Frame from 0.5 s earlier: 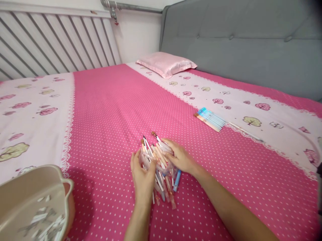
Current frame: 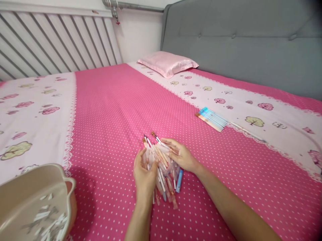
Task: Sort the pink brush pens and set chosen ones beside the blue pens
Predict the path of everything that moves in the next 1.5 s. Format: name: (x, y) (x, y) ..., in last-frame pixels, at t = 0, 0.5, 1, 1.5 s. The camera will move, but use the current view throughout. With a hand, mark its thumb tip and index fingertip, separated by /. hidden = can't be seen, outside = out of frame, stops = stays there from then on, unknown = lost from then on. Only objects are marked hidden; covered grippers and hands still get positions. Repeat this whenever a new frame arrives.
left hand: (157, 158)/(146, 148) (150, 155)/(147, 149) (143, 156)/(142, 148) (156, 160)/(155, 153)
right hand: (166, 153)/(161, 140) (172, 141)/(167, 138) (169, 148)/(163, 141) (168, 151)/(162, 149)

